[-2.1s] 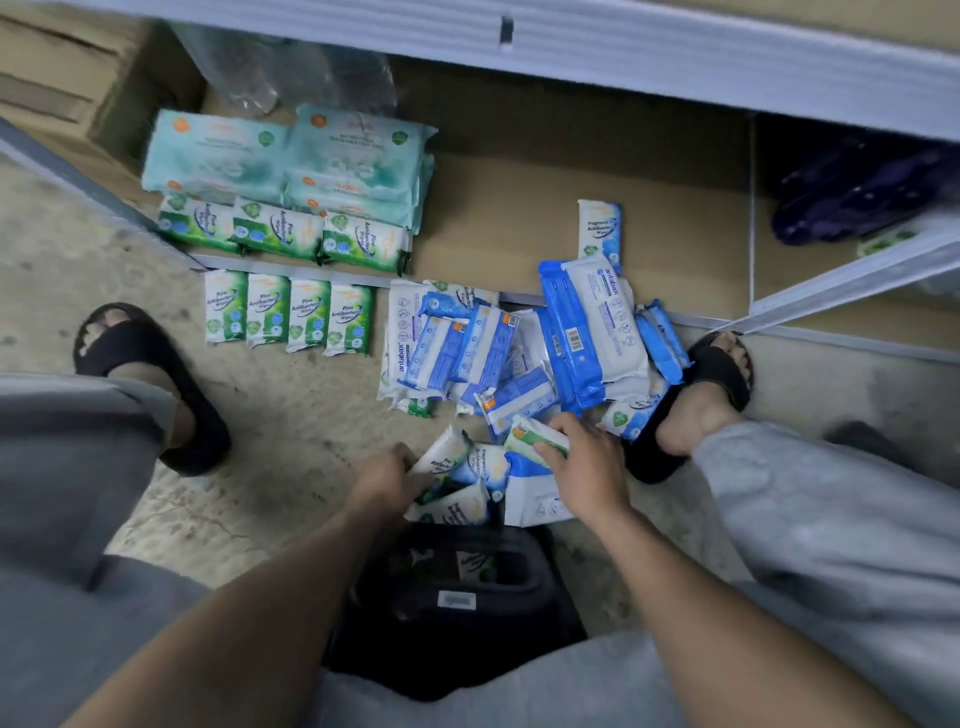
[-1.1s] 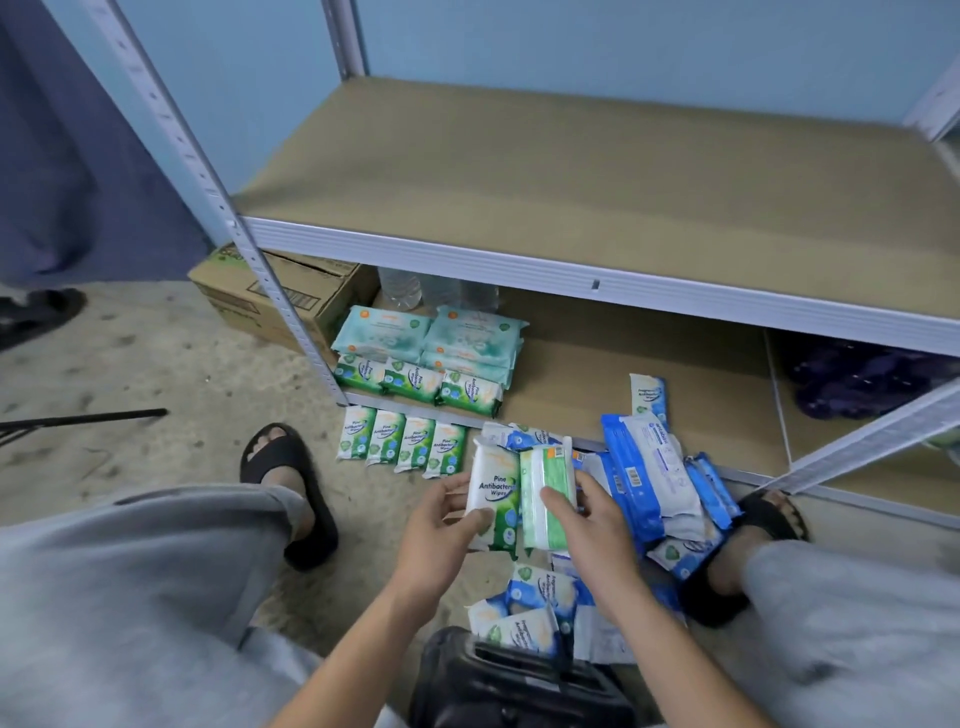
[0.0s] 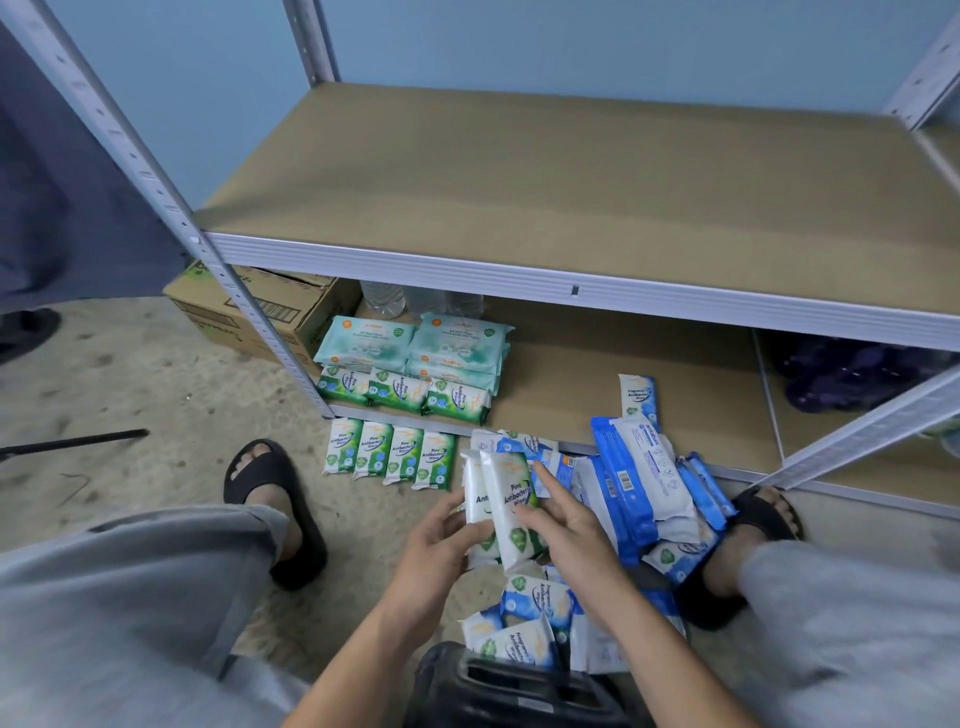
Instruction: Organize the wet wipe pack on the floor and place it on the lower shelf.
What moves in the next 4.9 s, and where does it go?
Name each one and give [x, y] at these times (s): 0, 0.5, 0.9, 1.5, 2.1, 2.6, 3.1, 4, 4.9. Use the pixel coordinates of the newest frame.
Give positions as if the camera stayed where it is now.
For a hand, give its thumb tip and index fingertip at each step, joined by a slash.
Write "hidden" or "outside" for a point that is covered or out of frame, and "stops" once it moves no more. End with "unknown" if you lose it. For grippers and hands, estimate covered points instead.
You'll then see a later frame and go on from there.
small green wipe pack: [477, 503] [456, 504] [393, 561] [336, 543] [329, 528] [325, 498] stops
small green wipe pack: [511, 506] [509, 501] [461, 537] [388, 538] [366, 531] [352, 507] stops
left hand: [492, 528]/[491, 493] [451, 524]/[450, 497] [384, 579]/[386, 558] [319, 561]/[322, 548] [316, 546]/[309, 534] [307, 527]/[314, 505] [374, 515]/[361, 499] [490, 592]/[478, 571] [480, 478]/[469, 464]
right hand: [516, 507]/[529, 460] [513, 503]/[518, 502] [460, 542]/[464, 545] [382, 547]/[393, 530] [371, 550]/[372, 529] [333, 520]/[353, 508] [414, 510]/[412, 494] [611, 574]/[611, 559] [511, 469]/[522, 431]

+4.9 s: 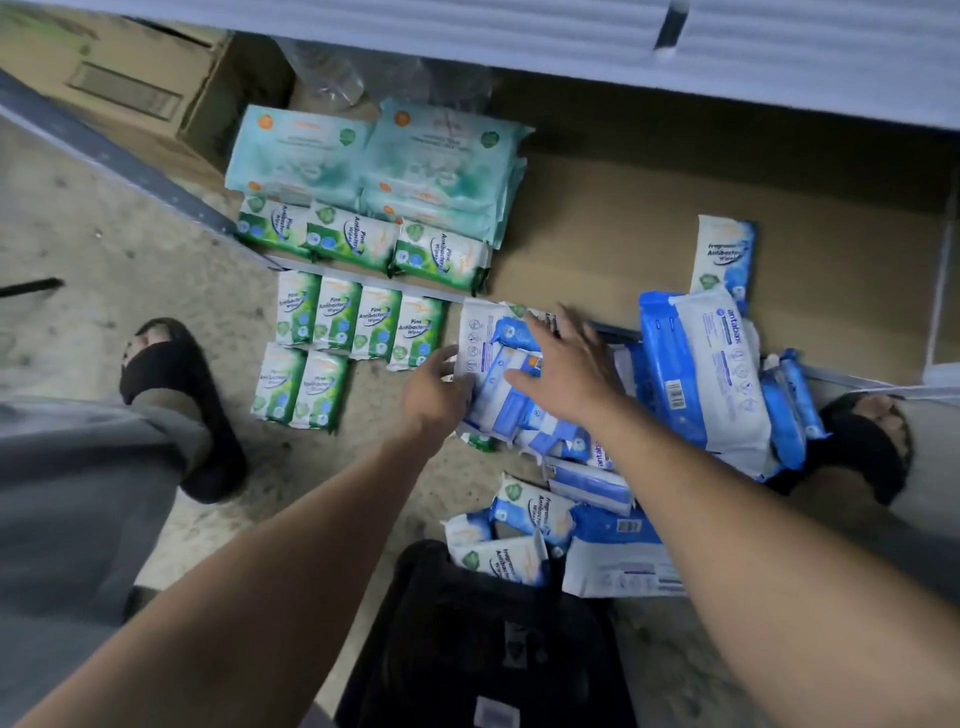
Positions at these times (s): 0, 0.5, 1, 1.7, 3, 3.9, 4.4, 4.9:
small green wipe pack: hidden hidden [453, 388] [453, 388] [374, 397] [361, 404] [366, 396] [366, 381]
small green wipe pack: hidden hidden [486, 372] [486, 372] [434, 382] [410, 420] [402, 410] [403, 404]
large white and blue wipe pack: [483, 360] [485, 392] [490, 473] [458, 500] stops
small blue wipe pack with orange label: hidden hidden [526, 556] [519, 537] stops
small blue wipe pack with orange label: [504, 393] [512, 426] [484, 532] [472, 530] stops
small blue and white wipe pack: [523, 330] [522, 357] [522, 470] [510, 463] stops
left hand: [467, 372]/[455, 349] [470, 410]/[457, 362] [458, 490]/[471, 432] [430, 418]/[431, 413] [349, 416]/[355, 406] [329, 427]/[343, 393] [327, 422]/[345, 397] [349, 417]/[357, 379]
right hand: [508, 369]/[530, 309] [508, 415]/[523, 342] [516, 506]/[525, 450] [496, 389]/[510, 363] [435, 375]/[454, 355] [412, 437]/[432, 407] [401, 426]/[424, 395] [417, 422]/[423, 394]

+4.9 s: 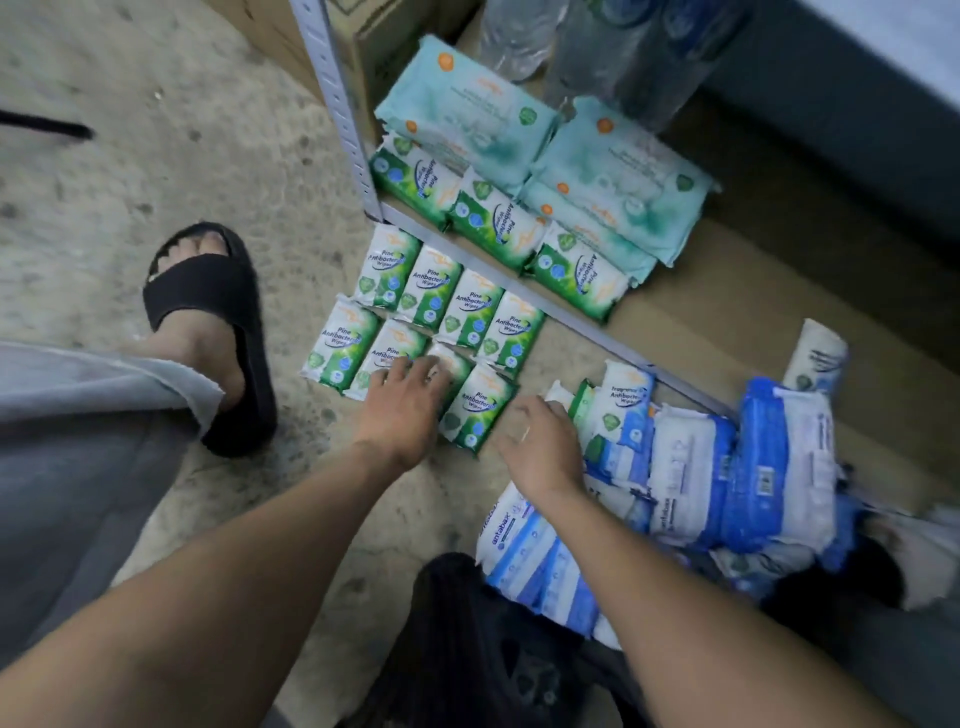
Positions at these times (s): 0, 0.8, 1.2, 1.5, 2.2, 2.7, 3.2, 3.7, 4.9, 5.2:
small green wipe pack: [446, 371] [432, 388] stops
small green wipe pack: [581, 408] [581, 408] [581, 408] [581, 408] [582, 425] [589, 408] [614, 455] [592, 504] [535, 495] [509, 493]
large white and blue wipe pack: [783, 467] [783, 467] [783, 467] [783, 467] [783, 467] [782, 460] [734, 451] [656, 503] [756, 488] [744, 496]
left hand: [429, 407]/[445, 368] [572, 511]/[570, 472] [588, 458]/[573, 429] [594, 440]/[575, 419] [601, 442]/[581, 436] [603, 429]/[583, 423] [634, 484]/[612, 473] [616, 532]/[601, 512] [554, 521]/[516, 492] [526, 514]/[487, 481]
right hand: [505, 435]/[515, 407] [696, 611]/[713, 594] [690, 582]/[698, 563] [670, 562]/[686, 549] [664, 564]/[677, 554] [777, 527]/[815, 513] [719, 523]/[804, 483] [717, 583]/[728, 536] [822, 558]/[838, 534] [770, 552]/[800, 520]

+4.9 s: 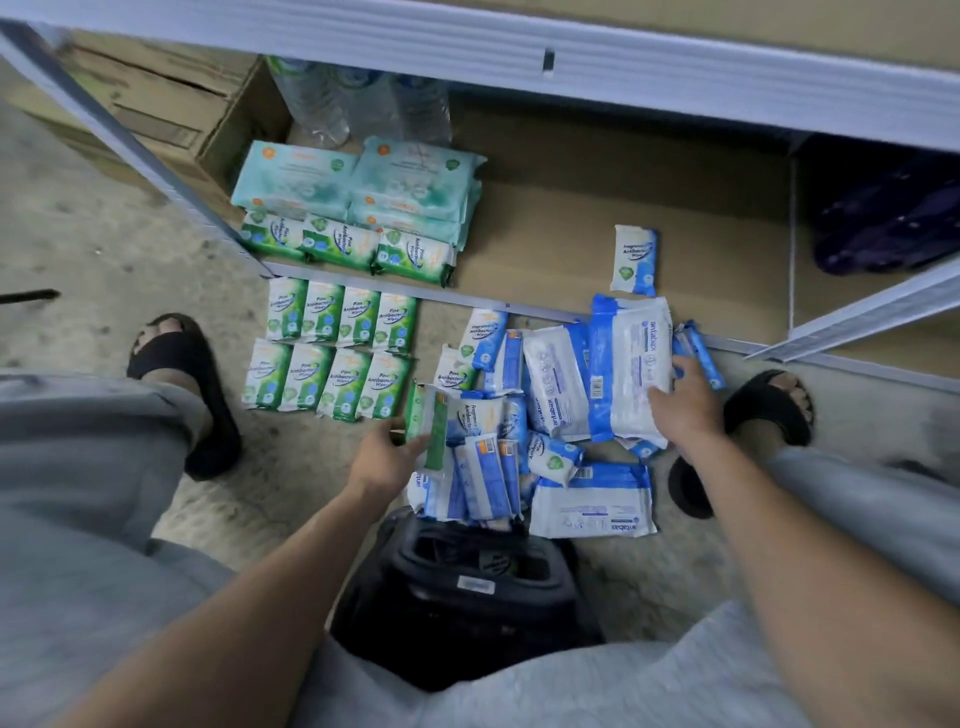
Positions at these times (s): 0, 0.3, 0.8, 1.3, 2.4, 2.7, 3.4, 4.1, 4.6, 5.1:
small green wipe pack: [427, 426] [405, 430] [399, 427] [413, 406] [397, 390] [319, 360] [279, 310] stops
small green wipe pack: [454, 371] [454, 371] [454, 371] [450, 372] [463, 357] [401, 340] [326, 310] [318, 311] stops
large white and blue wipe pack: [629, 369] [614, 378] [595, 370] stops
left hand: [428, 430]/[404, 424] [402, 430]/[378, 423] [397, 436]/[389, 431] [421, 413]/[408, 414] [388, 396]/[373, 398] [306, 366]/[298, 367] [259, 321]/[251, 322] [286, 325]/[267, 310] [406, 381]/[396, 362] [458, 452]/[438, 423]
right hand: [653, 389]/[666, 368] [606, 397]/[623, 366] [453, 367]/[452, 341] [438, 371]/[449, 347] [463, 352]/[473, 340] [401, 348]/[411, 330] [329, 318]/[333, 276] [344, 337]/[343, 314] [477, 380]/[479, 355] [494, 503]/[513, 486]

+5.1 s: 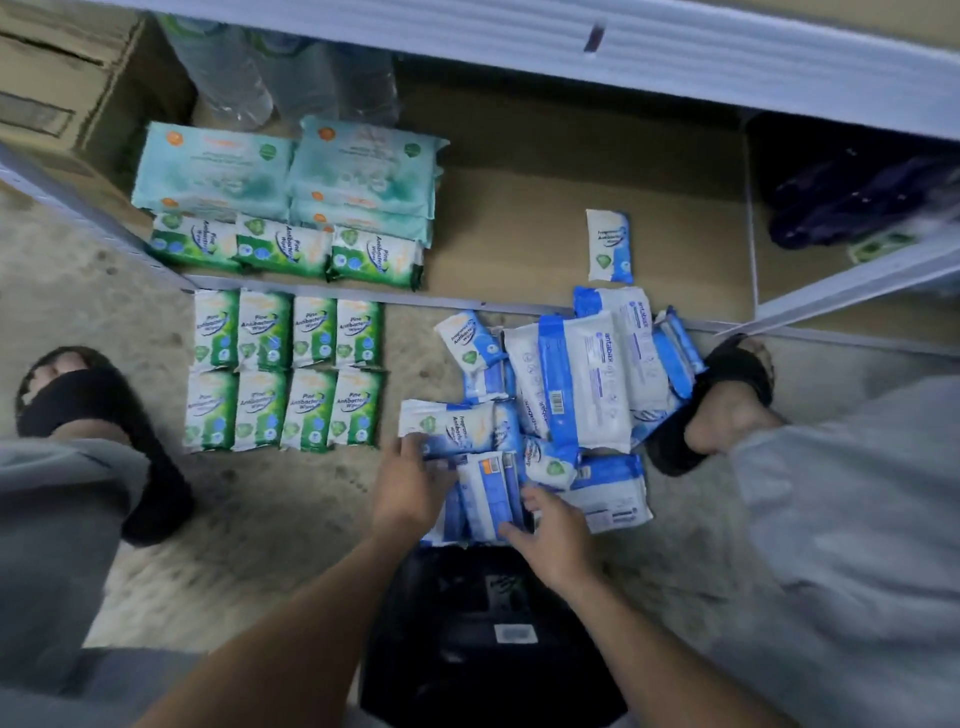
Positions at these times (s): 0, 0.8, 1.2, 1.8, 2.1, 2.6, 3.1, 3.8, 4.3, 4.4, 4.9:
large white and blue wipe pack: [425, 435] [425, 435] [425, 435] [425, 435] [425, 435] [443, 478] [420, 467] [414, 451] [409, 449] [403, 444] [405, 437]
small blue wipe pack with orange label: [492, 495] [497, 497] [600, 488] [642, 493] stops
small blue wipe pack with orange label: [450, 507] [445, 500] [476, 489] [464, 491] hidden hidden hidden hidden hidden hidden hidden
small blue striped wipe pack: hidden hidden hidden hidden hidden [519, 482] [521, 468] [541, 400] [442, 474] stops
small blue and white wipe pack: [453, 429] [453, 429] [453, 429] [453, 429] [453, 429] [453, 429] [458, 417] stops
left hand: [454, 474]/[427, 444] [450, 494]/[429, 494] [484, 482]/[457, 481] [480, 500]/[467, 479] [432, 491]/[401, 471] [440, 474]/[411, 480] [415, 447]/[385, 450] [397, 466]/[380, 458] [404, 459]/[384, 450] [408, 460]/[386, 452] [416, 468]/[386, 449]
right hand: [502, 526]/[517, 502] [500, 495]/[516, 486] [615, 488]/[624, 475] [605, 477]/[612, 455] [524, 485]/[525, 452] [516, 484]/[520, 458] [542, 458]/[547, 437] [568, 410]/[578, 397] [519, 452]/[520, 449] [553, 420]/[561, 402] [581, 411]/[608, 414]

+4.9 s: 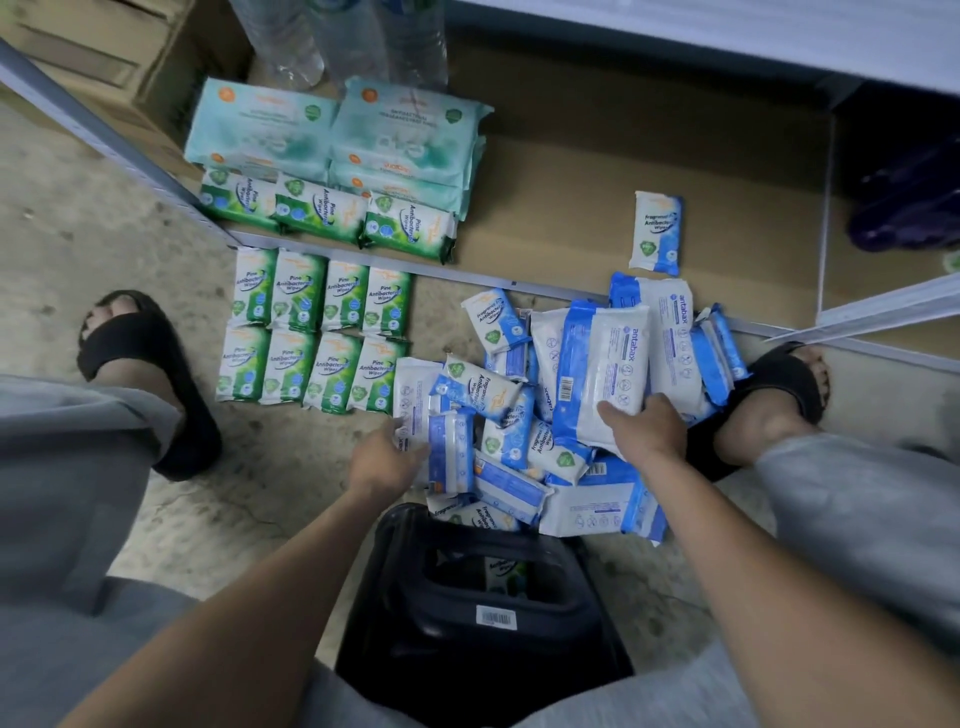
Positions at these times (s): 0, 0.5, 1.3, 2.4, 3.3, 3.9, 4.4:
large white and blue wipe pack: [420, 408] [411, 386] hidden hidden hidden hidden hidden
large white and blue wipe pack: [602, 375] [473, 410] [449, 416] [428, 395] stops
large white and blue wipe pack: [665, 333] [665, 333] [650, 339] [636, 418] [630, 540] stops
large white and blue wipe pack: [547, 353] [547, 353] [547, 353] [555, 369] [492, 459] [504, 467] [504, 467]
small blue wipe pack with orange label: hidden hidden hidden hidden [636, 372] [622, 354] [604, 386]
left hand: [427, 440]/[401, 417] [459, 372]/[447, 382] [476, 380]/[462, 343] [555, 348]/[530, 347] [503, 402]/[489, 365] [572, 351]/[551, 344] [574, 339]/[560, 342]
right hand: [602, 403]/[632, 409] [498, 429]/[507, 432] [669, 368]/[700, 371] [648, 450]/[663, 439] [654, 429]/[661, 423] [642, 378]/[655, 337] [633, 371]/[621, 355]

